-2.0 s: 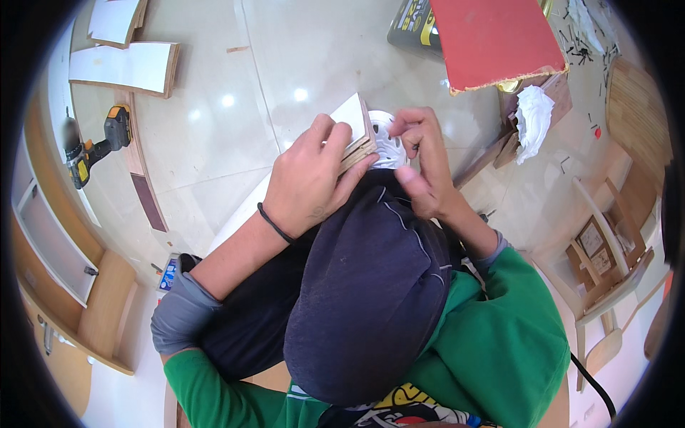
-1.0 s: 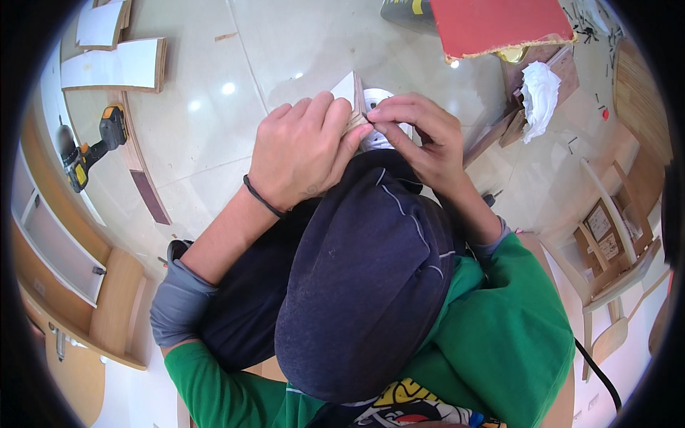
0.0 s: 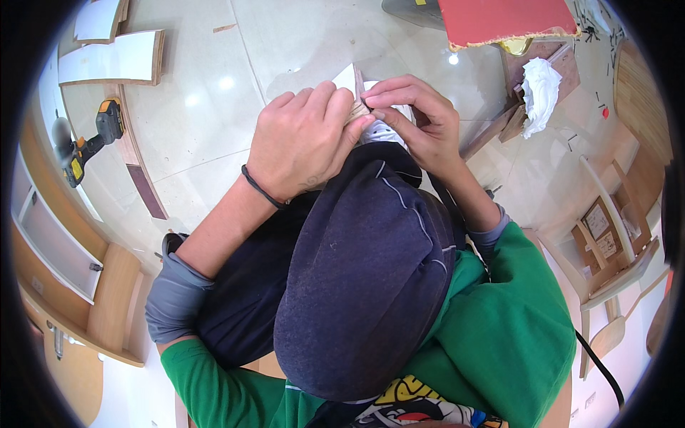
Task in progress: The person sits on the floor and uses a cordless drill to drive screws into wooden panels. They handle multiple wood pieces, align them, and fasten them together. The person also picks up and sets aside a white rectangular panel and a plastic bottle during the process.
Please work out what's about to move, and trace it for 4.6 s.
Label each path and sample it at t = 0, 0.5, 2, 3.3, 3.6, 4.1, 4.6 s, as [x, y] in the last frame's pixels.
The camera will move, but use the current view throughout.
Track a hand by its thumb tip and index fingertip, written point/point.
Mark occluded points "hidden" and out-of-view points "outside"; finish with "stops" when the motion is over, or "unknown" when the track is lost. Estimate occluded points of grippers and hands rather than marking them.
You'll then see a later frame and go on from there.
plywood panel with one white face: [345, 83] [344, 83] [250, 114] [246, 119] stops
left hand: [369, 120]/[336, 113] [368, 120]/[335, 114] [264, 10]/[262, 4] [250, 74]/[256, 67] [228, 132]/[230, 128] [121, 128]/[117, 143] [110, 140]/[101, 147]
right hand: [374, 113]/[370, 101] [373, 113]/[369, 101] [307, 16]/[307, 15] [266, 70]/[264, 64] [271, 82]/[263, 69] [263, 101]/[259, 85] [230, 141]/[202, 98]

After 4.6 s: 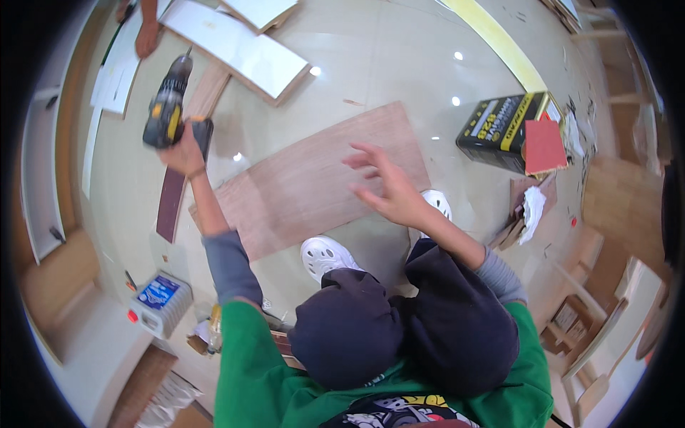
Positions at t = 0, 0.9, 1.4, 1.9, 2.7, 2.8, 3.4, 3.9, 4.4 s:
gray and orange cordless drill: [171, 112] [456, 139] [463, 169] [458, 175] [453, 174] [452, 175] [436, 148] [434, 126] [434, 119]
small black screw: hidden hidden hidden hidden [398, 142] [398, 143] [406, 126] [402, 115] [401, 115]
left hand: [185, 118]/[171, 117] [359, 165]/[368, 151] [391, 137]/[396, 132] [389, 132]/[390, 129] [393, 138]/[386, 114] [394, 139]/[388, 114] [401, 122]/[409, 124] [397, 116]/[409, 115] [395, 114]/[409, 115]
right hand: [354, 190]/[353, 145] [426, 159]/[449, 122] [457, 198]/[463, 149] [449, 205]/[456, 160] [445, 208]/[447, 167] [448, 208]/[448, 171] [439, 183]/[442, 145] [438, 161]/[436, 131] [439, 156]/[435, 133]

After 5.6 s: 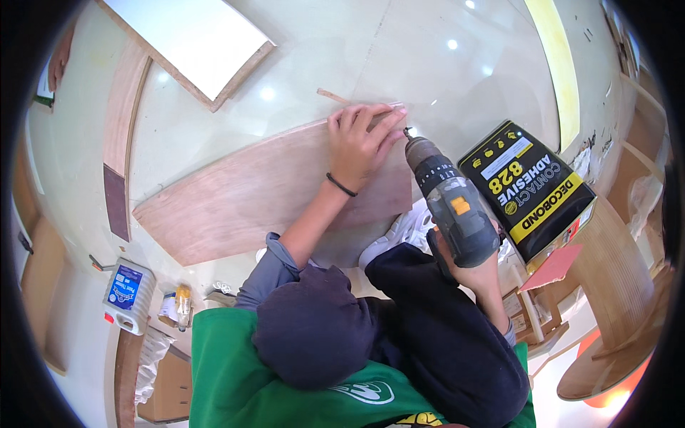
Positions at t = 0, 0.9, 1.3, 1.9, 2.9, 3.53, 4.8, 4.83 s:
gray and orange cordless drill: [453, 205] [449, 207] [451, 199] [458, 188] [469, 212] [467, 184] [459, 190] [459, 190]
small black screw: [408, 128] [402, 130] [399, 128] [399, 122] [397, 133] [404, 114] [403, 125] [402, 124]
left hand: [397, 132]/[403, 112] [394, 130]/[399, 122] [393, 129]/[396, 123] [393, 126]/[397, 117] [390, 137]/[392, 130] [399, 118]/[398, 109] [390, 127]/[400, 119] [390, 127]/[400, 118]
right hand: [437, 242]/[445, 204] [436, 238]/[444, 203] [434, 236]/[441, 200] [433, 212]/[445, 194] [438, 233]/[459, 209] [446, 202]/[449, 186] [442, 214]/[456, 176] [441, 215]/[455, 176]

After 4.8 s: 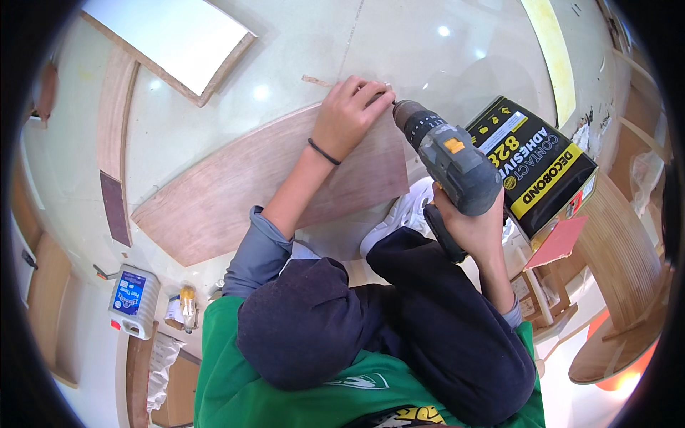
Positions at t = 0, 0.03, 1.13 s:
gray and orange cordless drill: [454, 163] [453, 162] [478, 229]
small black screw: [392, 102] [391, 101] [387, 125]
left hand: [379, 106]/[389, 96] [379, 105]/[388, 96] [358, 112]/[387, 118]
right hand: [438, 189]/[449, 149] [438, 190]/[449, 149] [437, 255]/[439, 234]

